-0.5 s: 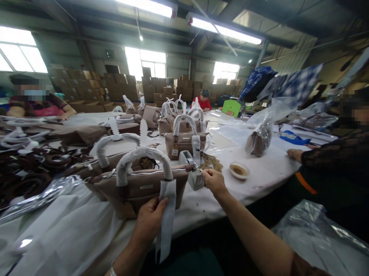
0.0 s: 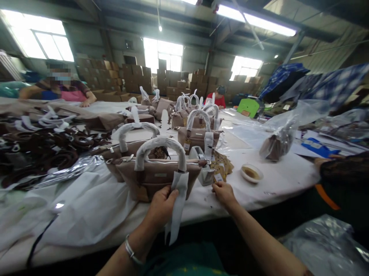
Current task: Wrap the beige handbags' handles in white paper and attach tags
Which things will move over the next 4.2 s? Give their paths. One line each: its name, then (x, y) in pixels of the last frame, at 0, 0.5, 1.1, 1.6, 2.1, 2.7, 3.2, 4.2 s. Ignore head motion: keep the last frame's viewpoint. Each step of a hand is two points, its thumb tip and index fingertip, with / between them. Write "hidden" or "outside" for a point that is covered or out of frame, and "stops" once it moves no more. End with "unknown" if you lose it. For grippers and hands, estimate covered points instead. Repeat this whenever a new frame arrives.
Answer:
left hand: (179, 190)/(181, 187) (177, 192)/(180, 192) (175, 192)/(179, 195) (175, 191)/(178, 191) (176, 191)/(179, 189) (175, 190)/(178, 192) (179, 213)/(181, 219) (177, 214)/(178, 213)
right hand: (211, 183)/(212, 188) (176, 191)/(175, 196) (172, 183)/(180, 193) (175, 185)/(179, 194) (179, 187)/(184, 195) (180, 192)/(182, 196) (182, 206)/(180, 213) (211, 176)/(208, 175)

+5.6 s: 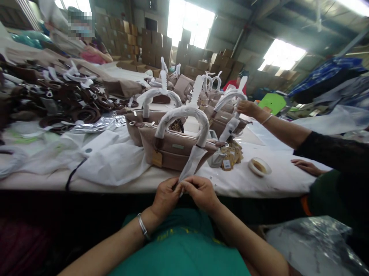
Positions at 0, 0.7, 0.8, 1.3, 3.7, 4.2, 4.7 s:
beige handbag with wrapped handles and logo plate: (176, 151) (176, 151) (176, 151) (176, 151) (252, 129) (247, 133) (247, 133)
white wrapping paper strip: (190, 168) (192, 164) (193, 164) (191, 165) (273, 136) (266, 138) (266, 138)
left hand: (184, 182)/(186, 185) (181, 186)/(183, 187) (182, 185)/(183, 188) (183, 182)/(185, 185) (263, 105)/(260, 108) (234, 102)/(233, 99) (171, 93)/(164, 82)
right hand: (184, 183)/(183, 190) (181, 174)/(187, 185) (183, 174)/(188, 185) (186, 179)/(185, 184) unknown

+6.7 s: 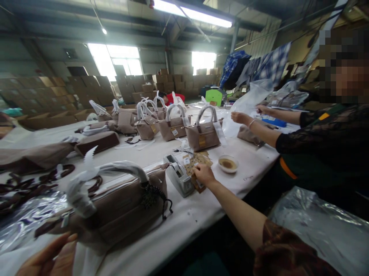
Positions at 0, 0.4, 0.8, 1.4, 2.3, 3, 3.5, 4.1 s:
brown paper hang tag: (198, 180) (202, 181) (161, 260) outside hidden (113, 247) (113, 248) (95, 256)
right hand: (194, 169)/(193, 171) (197, 167)/(196, 172) (140, 241)/(143, 247) (124, 252)/(127, 258) (120, 202)/(120, 203) (82, 219)/(80, 220) (82, 219)/(79, 222) (72, 232)/(69, 235)

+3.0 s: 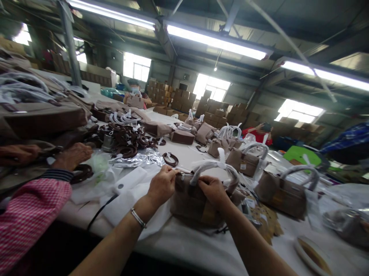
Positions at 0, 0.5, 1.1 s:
left hand: (174, 177)/(180, 171) (176, 181)/(181, 175) (192, 181)/(200, 183)

